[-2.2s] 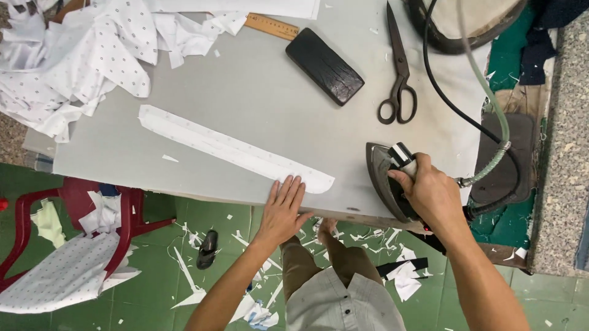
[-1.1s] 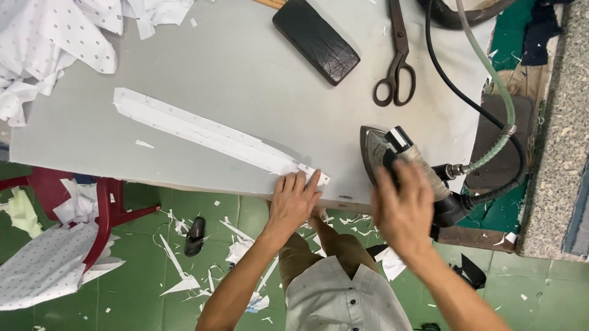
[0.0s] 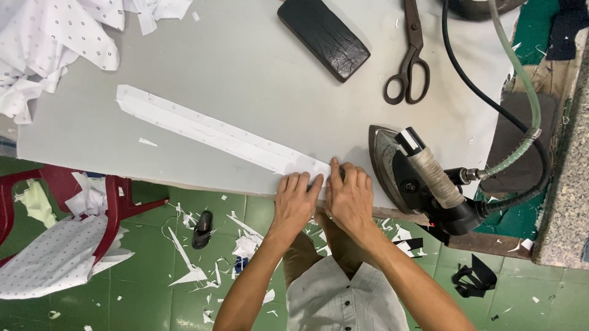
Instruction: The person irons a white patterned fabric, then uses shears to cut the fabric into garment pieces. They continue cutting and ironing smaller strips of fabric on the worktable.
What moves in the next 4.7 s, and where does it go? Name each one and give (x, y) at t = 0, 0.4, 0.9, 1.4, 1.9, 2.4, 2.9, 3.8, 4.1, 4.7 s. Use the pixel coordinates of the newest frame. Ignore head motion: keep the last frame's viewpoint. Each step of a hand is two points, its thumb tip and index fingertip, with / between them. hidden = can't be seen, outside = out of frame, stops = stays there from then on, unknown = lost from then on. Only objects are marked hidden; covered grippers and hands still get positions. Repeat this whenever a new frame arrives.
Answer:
steam iron: (423, 179) (423, 179) (423, 179) (419, 180) (382, 187) (381, 190) (382, 190) (371, 178) stops
left hand: (314, 185)/(321, 177) (311, 180)/(325, 168) (300, 195)/(325, 179) (307, 196)/(325, 181) (320, 197)/(326, 182) (316, 193)/(325, 185) (306, 174)/(316, 163) (313, 190)/(312, 175) (259, 175)/(247, 159) (233, 148)/(216, 131)
right hand: (329, 182)/(334, 161) (326, 200)/(326, 179) (423, 207)/(432, 193) (412, 175)/(423, 149) (361, 183)/(376, 161) (360, 200)/(376, 186) (364, 201)/(377, 187) (354, 188)/(361, 171) stops

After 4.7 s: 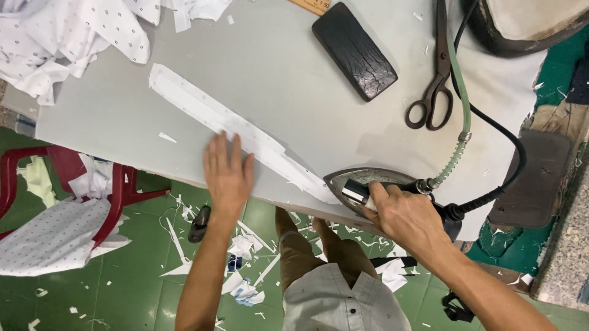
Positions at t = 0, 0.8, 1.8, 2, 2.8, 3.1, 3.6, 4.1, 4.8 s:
steam iron: (387, 198) (365, 184) (364, 190) (363, 190) (345, 179) (344, 178) (326, 170) (332, 169) (333, 168)
black rectangular block: (354, 52) (354, 52) (354, 52) (354, 52) (354, 52) (354, 52) (354, 52) (354, 52) (315, 65)
left hand: (252, 152)/(238, 135) (311, 199)/(309, 178) (256, 163)/(243, 141) (285, 174)/(285, 159) (295, 191)/(290, 171) (284, 166)/(281, 150) (277, 178)/(273, 162) (311, 101)/(314, 76) (305, 98)/(309, 68)
right hand: (368, 209)/(377, 193) (337, 188)/(356, 171) (337, 199)/(355, 183) (336, 197)/(350, 178) (318, 186)/(337, 169) (320, 185)/(336, 172) (300, 175)/(321, 160) (296, 178)/(317, 167) (298, 185)/(312, 166)

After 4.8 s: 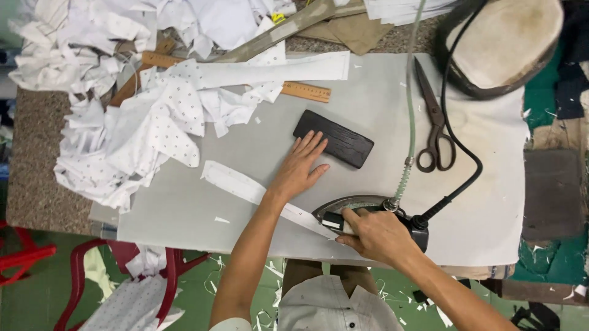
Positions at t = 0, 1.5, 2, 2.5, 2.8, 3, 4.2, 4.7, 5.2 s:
steam iron: (368, 222) (368, 221) (349, 212) (350, 214) (348, 209) (339, 207) (339, 206) (323, 202) (316, 198)
left hand: (330, 166)/(328, 141) (319, 226)/(314, 201) (308, 234)/(304, 211) (299, 227)/(291, 207) (303, 230)/(295, 208) (303, 229)/(294, 208) (288, 222)/(280, 203) (284, 221)/(277, 207) (271, 212)/(265, 196)
right hand: (342, 242)/(349, 222) (347, 235)/(348, 210) (324, 223)/(336, 200) (326, 223)/(338, 209) (321, 218)/(336, 202) (311, 218)/(328, 201) (315, 218)/(323, 198) (301, 210)/(308, 194) (285, 208)/(303, 188)

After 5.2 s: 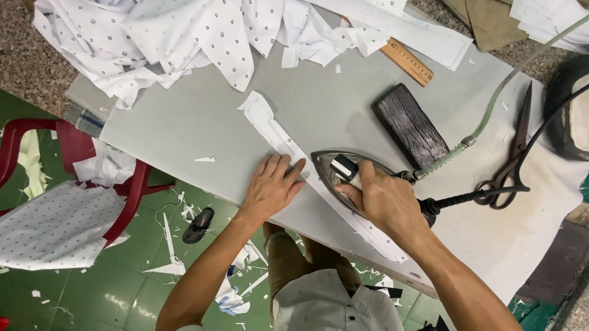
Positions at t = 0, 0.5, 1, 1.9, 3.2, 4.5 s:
steam iron: (368, 188) (364, 184) (364, 188) (364, 188) (357, 173) (346, 165)
white patterned fabric strip: (315, 180) (316, 182) (327, 191) (327, 191) (313, 179) (310, 174)
black rectangular block: (410, 129) (410, 129) (413, 130) (414, 242) hidden (390, 241)
left hand: (305, 182)/(304, 161) (300, 181)/(291, 159) (299, 179)/(284, 158) (298, 175)/(285, 155) (288, 167)/(297, 153) (281, 154)/(283, 135)
right hand: (339, 188)/(362, 172) (336, 185)/(354, 174) (426, 174)/(441, 159) (400, 259)/(414, 233) (332, 167)/(350, 149) (322, 159)/(338, 142)

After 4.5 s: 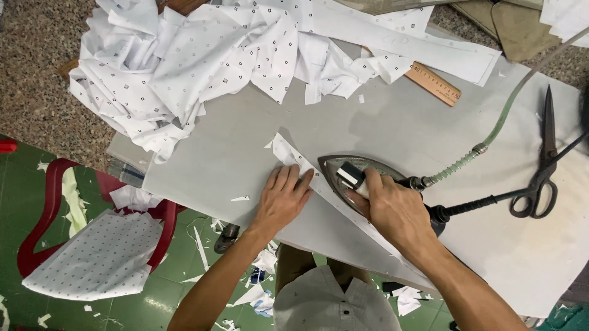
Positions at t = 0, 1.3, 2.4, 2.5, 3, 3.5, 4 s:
steam iron: (377, 194) (358, 177) (345, 159) (342, 157) (335, 148) (325, 150) (325, 150)
left hand: (312, 187)/(313, 170) (301, 177)/(297, 165) (296, 177)/(288, 151) (296, 178)/(287, 152) (296, 176)/(281, 153) (356, 173)/(330, 171) (429, 270)/(427, 254)
right hand: (355, 195)/(369, 175) (337, 181)/(348, 166) (311, 161)/(330, 141) (309, 158)/(329, 139) (303, 151)/(318, 134) (299, 158)/(307, 142) (285, 152)/(310, 138)

